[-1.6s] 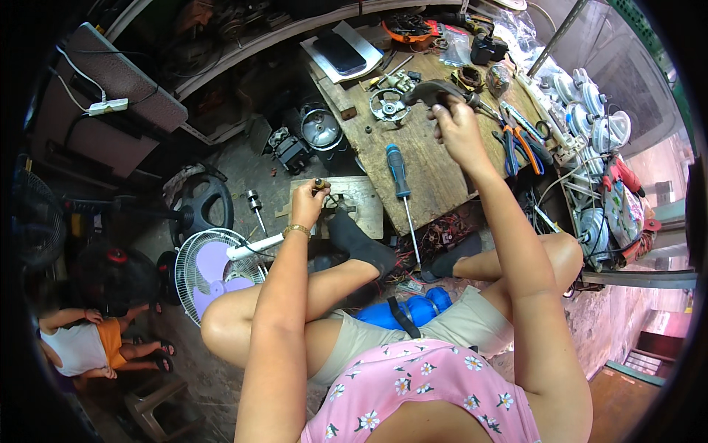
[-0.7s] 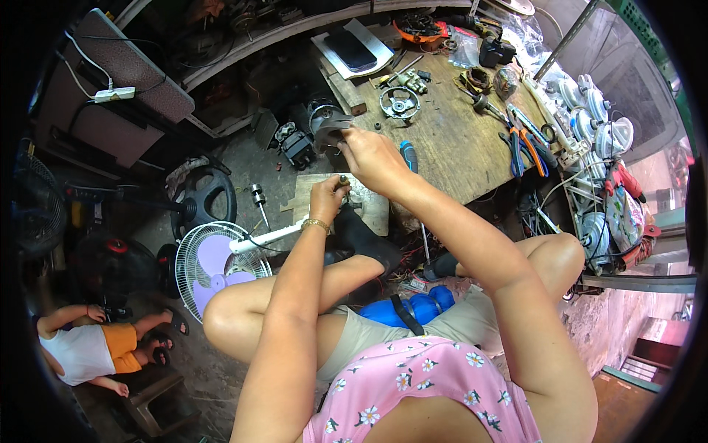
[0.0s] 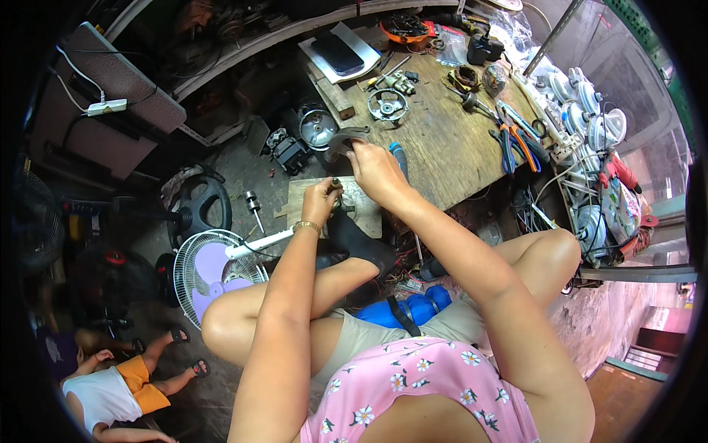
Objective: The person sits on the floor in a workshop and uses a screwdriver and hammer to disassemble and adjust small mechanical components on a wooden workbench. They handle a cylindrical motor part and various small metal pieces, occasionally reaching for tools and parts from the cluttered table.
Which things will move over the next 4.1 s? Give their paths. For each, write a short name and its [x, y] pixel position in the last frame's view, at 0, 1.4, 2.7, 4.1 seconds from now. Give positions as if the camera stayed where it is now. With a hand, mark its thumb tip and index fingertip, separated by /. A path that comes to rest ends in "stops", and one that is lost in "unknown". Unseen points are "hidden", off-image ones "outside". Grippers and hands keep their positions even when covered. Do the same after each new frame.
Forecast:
claw hammer: [348, 142] [461, 118] [344, 166] [352, 167]
blue-handled screwdriver: [399, 161] [480, 188] [483, 146] [483, 146]
right hand: [351, 165]/[355, 157] [466, 133]/[469, 117] [348, 171]/[356, 168] [360, 177]/[366, 171]

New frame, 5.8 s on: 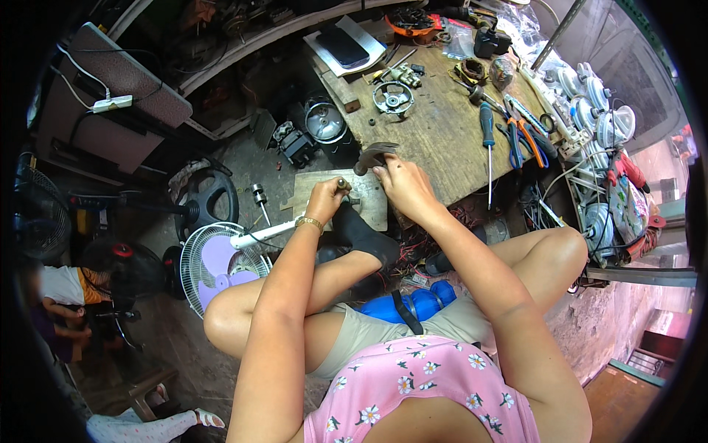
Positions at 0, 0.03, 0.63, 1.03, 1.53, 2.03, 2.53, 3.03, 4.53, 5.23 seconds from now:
claw hammer: [374, 156] [374, 156] [342, 154] [353, 155] [342, 175] [345, 181] [354, 151] [334, 158] [349, 169] [349, 190]
metal shaft used as a punch: [342, 184] [342, 184] [341, 186] [338, 184] [340, 195] [338, 190] [336, 184] [337, 186] [334, 197] hidden
right hand: [377, 169]/[384, 163] [376, 170]/[383, 163] [343, 174]/[349, 166] [357, 170]/[361, 160] [350, 185]/[356, 178] [346, 181]/[350, 173] [357, 163]/[363, 158] [344, 174]/[345, 162] [355, 181]/[361, 172] [354, 195]/[352, 185]

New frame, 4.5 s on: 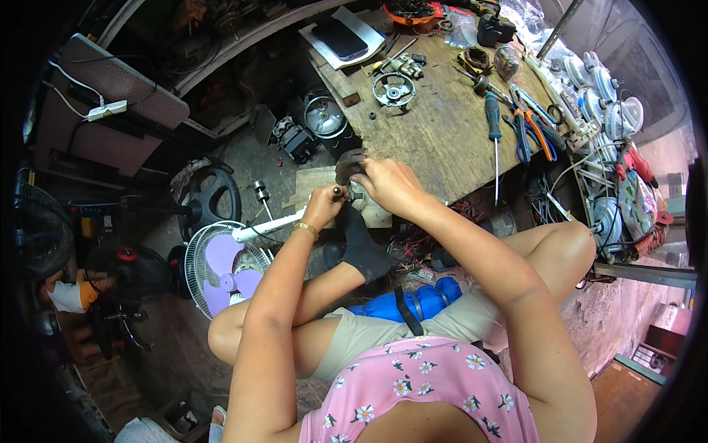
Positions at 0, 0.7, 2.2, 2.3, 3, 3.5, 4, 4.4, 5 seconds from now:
claw hammer: [351, 165] [350, 187] [339, 163] [341, 142] [335, 152] [290, 161] [311, 146] [317, 174] [323, 138]
metal shaft used as a punch: [336, 193] hidden [334, 187] [322, 181] [321, 183] [321, 188] [322, 193] [329, 194] [315, 183]
left hand: [343, 198]/[346, 196] [346, 198]/[348, 195] [338, 194]/[341, 190] [333, 190]/[336, 188] [332, 192]/[333, 189] [334, 192]/[332, 187] [335, 196]/[336, 193] [336, 195]/[333, 198] [332, 187]/[332, 185]
right hand: [357, 178]/[363, 168] [356, 193]/[354, 182] [344, 178]/[348, 172] [346, 159]/[349, 151] [342, 164]/[347, 155] [302, 170]/[298, 151] [322, 157]/[328, 147] [324, 182]/[321, 165] [330, 153]/[340, 144]

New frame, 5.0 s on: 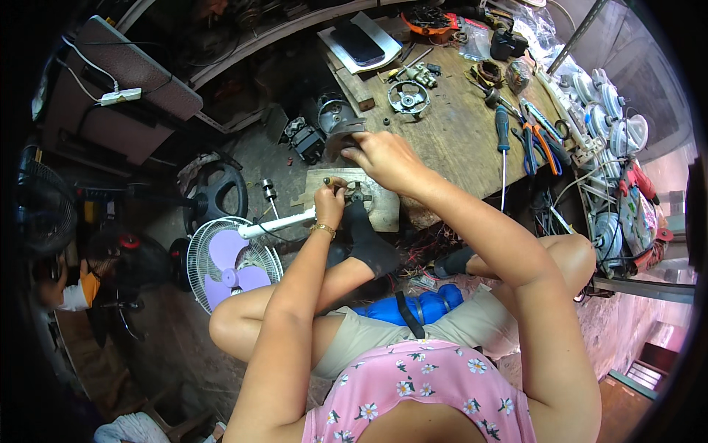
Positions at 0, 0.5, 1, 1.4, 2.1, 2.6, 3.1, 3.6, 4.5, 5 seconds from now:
claw hammer: [344, 138] [355, 156] [340, 147] [352, 147] [352, 174] [369, 154] [455, 153] [485, 176] stops
metal shaft used as a punch: [329, 183] [352, 183] [349, 183] [342, 184] hidden hidden hidden [490, 173] stops
fan motor housing with white plastic neck: [287, 221] [287, 221] [287, 221] [287, 221] [287, 221] [287, 221] [281, 225] [316, 185] [413, 182] [419, 189]
left hand: [343, 189]/[344, 187] [352, 191]/[354, 188] [352, 193]/[354, 189] [348, 192]/[350, 188] [347, 196]/[347, 194] [381, 191]/[379, 180] [342, 203]/[340, 185] [311, 155]/[309, 139] [359, 122]/[357, 111] [365, 117]/[363, 111]
right hand: [348, 154]/[357, 146] [358, 170]/[366, 163] [345, 171]/[344, 158] [357, 160]/[363, 152] [349, 180]/[354, 175] [366, 167]/[376, 145] [461, 166]/[465, 134] [387, 190]/[396, 158] [412, 232]/[421, 176] [405, 234]/[423, 183]

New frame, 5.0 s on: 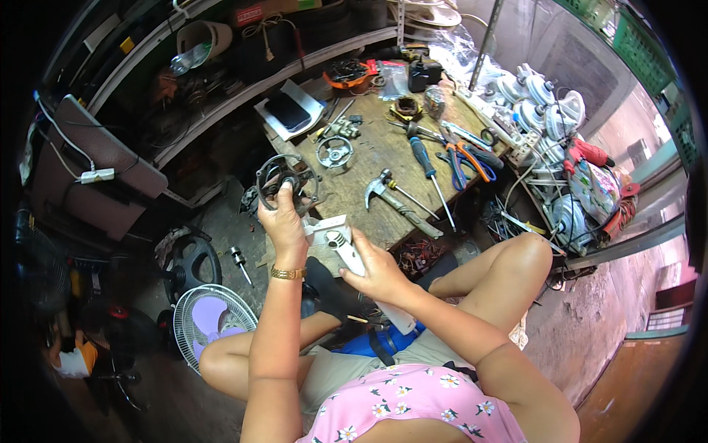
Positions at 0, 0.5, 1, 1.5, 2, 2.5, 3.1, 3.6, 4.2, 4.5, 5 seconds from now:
claw hammer: [398, 206] [398, 206] [398, 206] [398, 206] [398, 206] [398, 206] [398, 206] [398, 206] [398, 206] [382, 188] [406, 174]
blue-handled screwdriver: [428, 171] [428, 171] [438, 143] [398, 170] [379, 180] [359, 193] [344, 183] [416, 146] [422, 166] stops
fan motor housing with white plastic neck: [330, 231] [316, 236] [341, 241] [347, 244] [343, 243] [344, 246] [344, 246] [321, 244] [306, 233] [325, 231] [307, 240]
left hand: [284, 181]/[284, 176] [270, 187]/[273, 186] [316, 187]/[322, 193] [324, 191]/[334, 198] [327, 192]/[336, 196] [345, 203]/[336, 194] [342, 203]/[333, 196] [298, 205]/[303, 207] [311, 180]/[313, 178] [340, 202]/[338, 203] [308, 224]/[307, 223]
right hand: [342, 272]/[348, 226] [381, 193]/[387, 182] [432, 163]/[440, 160] [366, 179]/[373, 164] [354, 190]/[358, 175] [345, 203]/[338, 193] [342, 197]/[327, 185] [420, 168]/[422, 151] [425, 176]/[426, 164] [393, 212]/[382, 192] [418, 184]/[412, 171]

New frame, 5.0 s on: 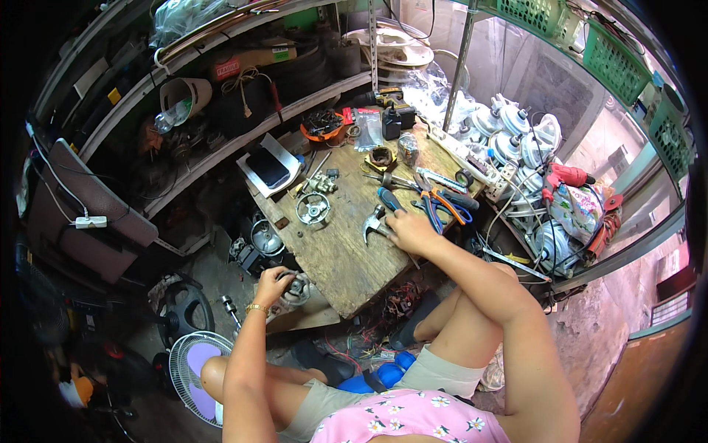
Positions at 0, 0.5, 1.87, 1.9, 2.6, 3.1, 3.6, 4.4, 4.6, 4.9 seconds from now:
claw hammer: [379, 228] [390, 236] [383, 242] stops
black power cord: hidden hidden [537, 294] [537, 294] [543, 304] [539, 308] [539, 308] [533, 321] [539, 332] [528, 341]
left hand: [292, 277]/[291, 275] [307, 283]/[301, 281] [283, 257]/[299, 253] [283, 257]/[299, 253] [281, 258]/[295, 256] stops
right hand: [394, 233]/[388, 221] [382, 215]/[382, 205] [442, 232]/[443, 237] [442, 239]/[446, 238] [519, 302]/[526, 300] [516, 318]/[519, 316] [515, 317]/[516, 316] [532, 348]/[533, 348] [541, 368]/[544, 366] [534, 386]/[536, 382]

